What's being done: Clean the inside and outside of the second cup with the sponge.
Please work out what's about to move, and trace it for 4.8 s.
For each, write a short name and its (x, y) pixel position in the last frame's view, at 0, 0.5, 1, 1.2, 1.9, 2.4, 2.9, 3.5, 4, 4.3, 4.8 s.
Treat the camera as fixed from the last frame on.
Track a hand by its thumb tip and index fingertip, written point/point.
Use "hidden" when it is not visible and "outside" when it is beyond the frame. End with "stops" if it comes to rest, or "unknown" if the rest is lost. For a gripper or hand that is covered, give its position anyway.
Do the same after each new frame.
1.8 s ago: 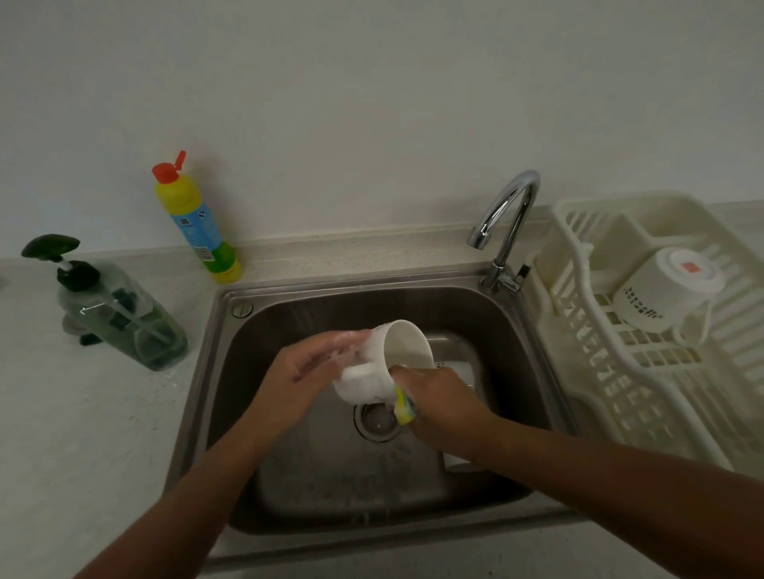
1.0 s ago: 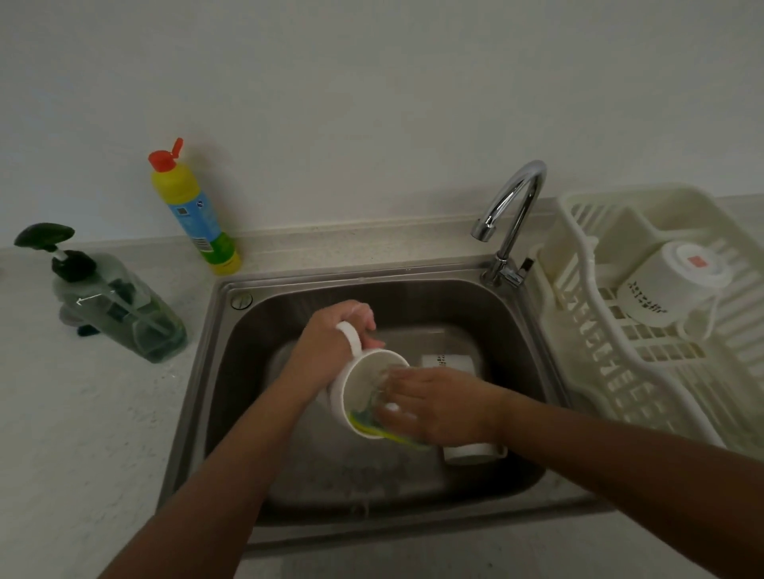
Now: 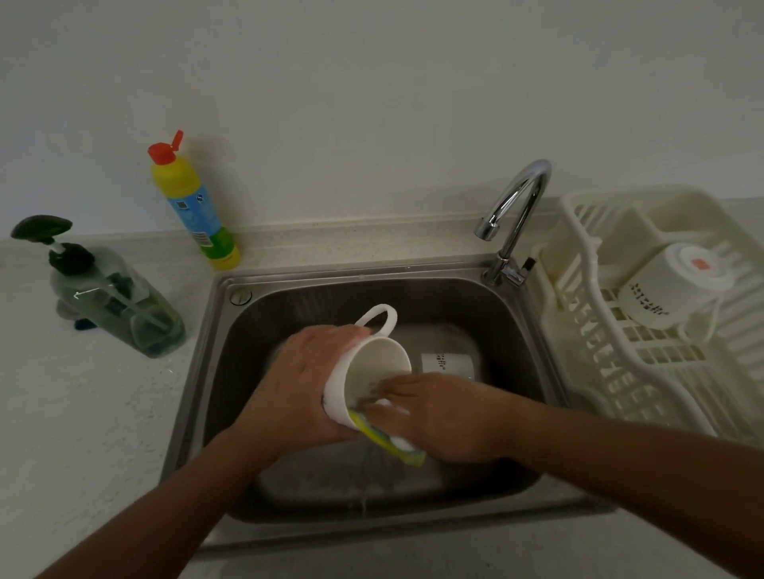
white mug with black lettering: (364, 380) (360, 360) (361, 362) (364, 358) (321, 323) (345, 360) (337, 369) (327, 343) (387, 352) (385, 354) (389, 360)
yellow and green sponge: (384, 437) (364, 405) (399, 427) (397, 417) (386, 316) (391, 354) (385, 359) (367, 351) (385, 310) (393, 291) (435, 310)
left hand: (380, 424)/(368, 331) (381, 388)/(355, 319) (381, 402)/(366, 317) (384, 398)/(372, 312) (366, 348)/(306, 283) (381, 401)/(330, 311) (376, 404)/(323, 324) (354, 354)/(324, 310) (379, 342)/(355, 304) (407, 357)/(342, 314) (376, 338)/(370, 349)
right hand: (393, 433)/(358, 397) (372, 416)/(342, 372) (392, 408)/(363, 379) (391, 401)/(369, 375) (379, 313)/(371, 285) (390, 312)/(365, 333) (404, 339)/(375, 339) (340, 374)/(370, 317) (431, 315)/(401, 323) (435, 313)/(401, 320) (462, 319)/(433, 328)

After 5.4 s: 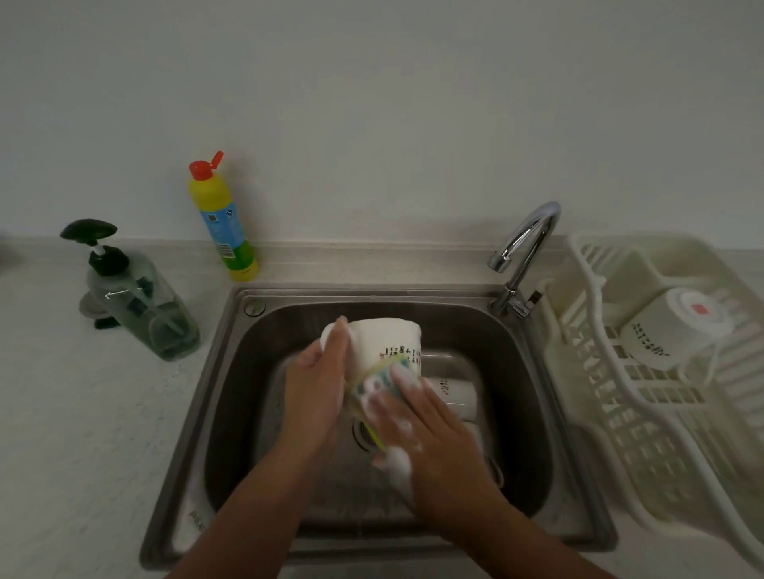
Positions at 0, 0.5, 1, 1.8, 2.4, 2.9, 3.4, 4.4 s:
white mug with black lettering: (383, 357) (390, 405) (378, 368) (369, 359) (374, 371) (372, 346) (354, 402) (380, 436)
yellow and green sponge: (381, 392) (399, 353) (404, 342) (407, 336) (401, 327) (421, 330) (387, 359) (388, 375)
left hand: (348, 318)/(367, 344) (372, 337)/(392, 355) (345, 328)/(366, 335) (318, 321)/(335, 316) (333, 329)/(350, 324) (317, 311)/(324, 327) (327, 329)/(325, 353) (373, 353)/(356, 382)
right hand: (368, 446)/(366, 390) (399, 406)/(381, 377) (392, 381)/(401, 323) (395, 370)/(404, 319) (384, 350)/(401, 297) (421, 339)/(424, 304) (397, 357)/(379, 348) (383, 365)/(367, 372)

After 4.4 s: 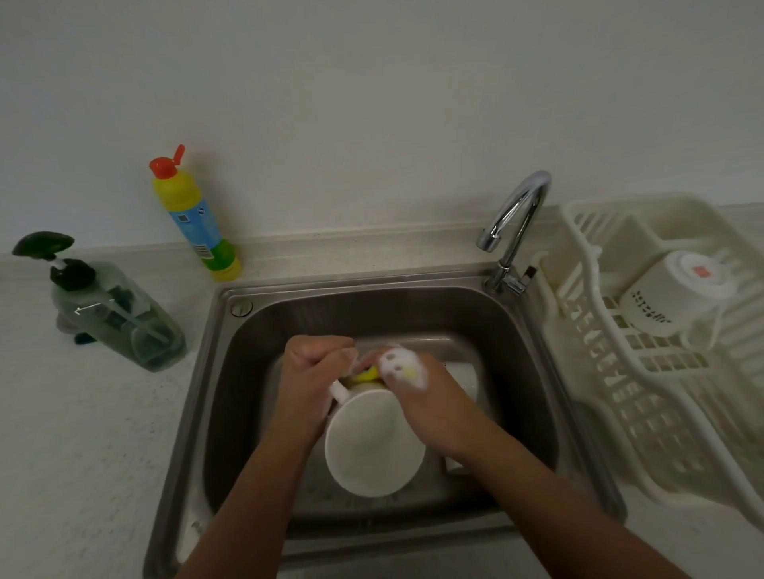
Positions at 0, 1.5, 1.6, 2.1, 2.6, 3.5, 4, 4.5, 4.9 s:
white mug with black lettering: (374, 438) (339, 365) (331, 357) (345, 333) (364, 339) (373, 332) (394, 359) (381, 340) (403, 334)
yellow and green sponge: (380, 371) (381, 332) (368, 334) (352, 332) (391, 314) (385, 324) (408, 325) (428, 326) (432, 293)
left hand: (360, 351)/(344, 383) (290, 328)/(293, 344) (287, 325)/(293, 341) (317, 330)/(317, 339) (320, 306)/(337, 323) (337, 301)/(370, 318) (342, 274)/(345, 304) (414, 331)/(361, 282) (442, 350)/(372, 273)
right hand: (373, 361)/(357, 369) (376, 344)/(378, 311) (359, 357)/(375, 305) (339, 364)/(347, 309) (392, 332)/(396, 280) (376, 340)/(384, 281) (428, 335)/(405, 330) (427, 323)/(422, 312) (453, 311)/(422, 303)

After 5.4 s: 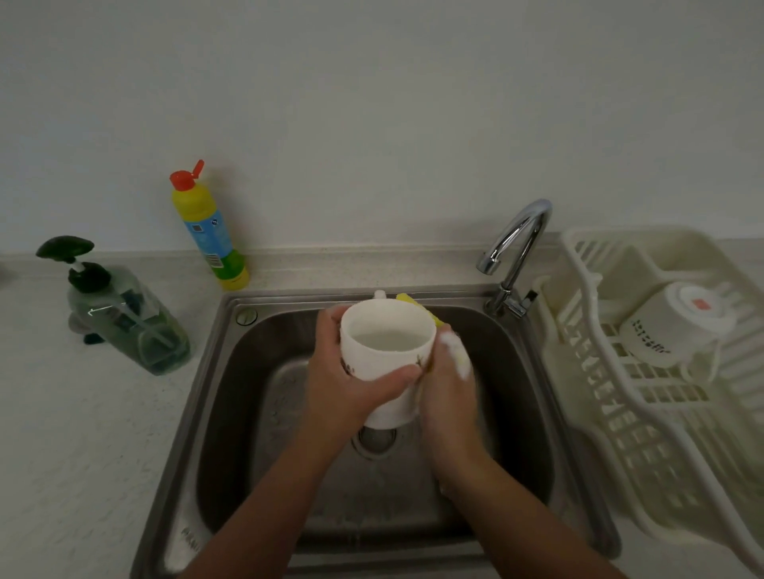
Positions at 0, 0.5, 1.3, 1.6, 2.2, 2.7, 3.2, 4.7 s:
white mug with black lettering: (387, 361) (376, 358) (374, 368) (371, 372) (373, 364) (384, 347) (391, 420) (356, 361)
yellow and green sponge: (423, 313) (416, 313) (420, 341) (417, 343) (419, 334) (418, 393) (435, 383) (399, 330)
left hand: (416, 371)/(366, 308) (397, 365)/(354, 303) (400, 390)/(358, 318) (379, 364)/(344, 311) (393, 331)/(347, 293) (426, 369)/(368, 286) (412, 475)/(391, 356) (383, 337)/(341, 318)
right hand: (439, 333)/(409, 317) (422, 328)/(403, 302) (418, 352)/(406, 330) (398, 369)/(408, 327) (406, 362)/(412, 323) (429, 349)/(405, 336) (418, 353)/(406, 358) (385, 343)/(388, 317)

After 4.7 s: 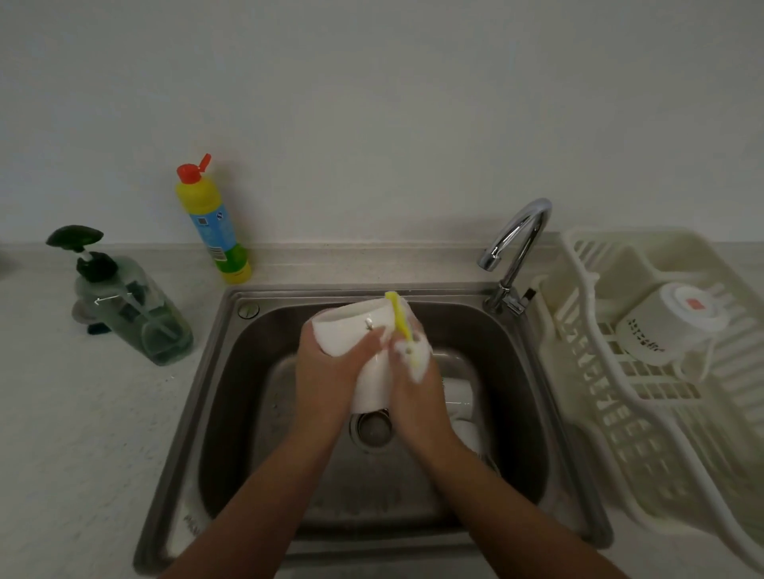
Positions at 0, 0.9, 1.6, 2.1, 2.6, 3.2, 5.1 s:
white mug with black lettering: (359, 352) (398, 358) (360, 356) (357, 381) (374, 364) (358, 362) (332, 325)
yellow and green sponge: (401, 322) hidden (385, 365) (382, 365) (367, 359) (392, 357) (389, 361)
left hand: (386, 329)/(344, 311) (396, 339)/(357, 316) (324, 337)/(336, 356) (361, 414)/(357, 416) (365, 405)/(360, 411) (352, 400)/(344, 407) (290, 333)/(310, 340)
right hand: (388, 335)/(391, 310) (432, 337)/(407, 343) (389, 388)/(390, 340) (378, 394)/(389, 346) (380, 401)/(359, 371) (404, 384)/(392, 351) (402, 346)/(387, 351)

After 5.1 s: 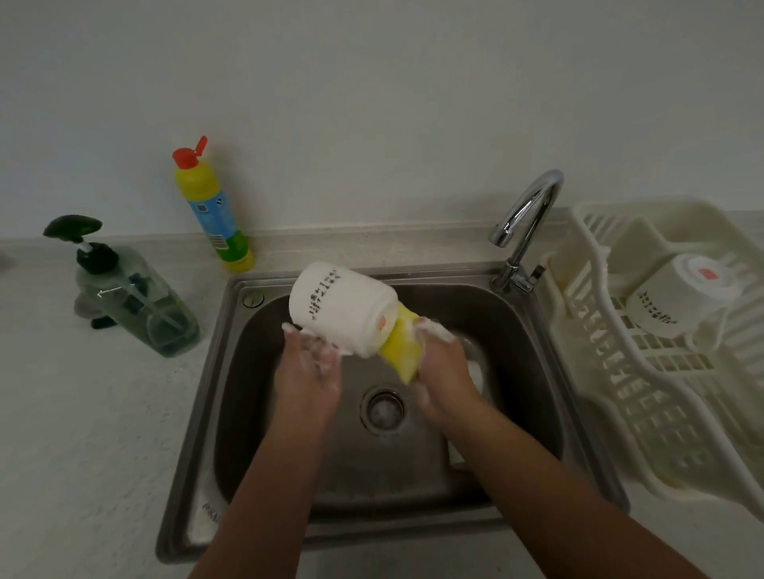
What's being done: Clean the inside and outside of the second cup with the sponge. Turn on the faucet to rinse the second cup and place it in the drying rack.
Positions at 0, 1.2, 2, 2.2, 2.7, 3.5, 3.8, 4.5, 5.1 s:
white mug with black lettering: (343, 309) (340, 319) (325, 263) (332, 268) (417, 316) (465, 334) (450, 351) (467, 357) (491, 324)
yellow and green sponge: (402, 343) (369, 300) (373, 253) (376, 253) stops
chrome faucet lever: (535, 276) (535, 276) (535, 276) (535, 276) (531, 287) (525, 285) (526, 290) (536, 288) (536, 288)
left hand: (300, 318)/(321, 325) (298, 296)/(315, 309) (286, 246)/(302, 257) (295, 251)/(311, 262) (385, 294)/(399, 302) (427, 317)/(432, 318) (421, 325)/(425, 331) (428, 337)/(437, 343) (451, 299)/(463, 318)
right hand: (414, 327)/(399, 333) (372, 308)/(367, 299) (388, 249)/(395, 254) (390, 257)/(397, 258) (517, 294)/(527, 278) (503, 316)/(493, 303) (495, 324)/(487, 306) (462, 385)/(466, 341) (471, 355)/(506, 303)

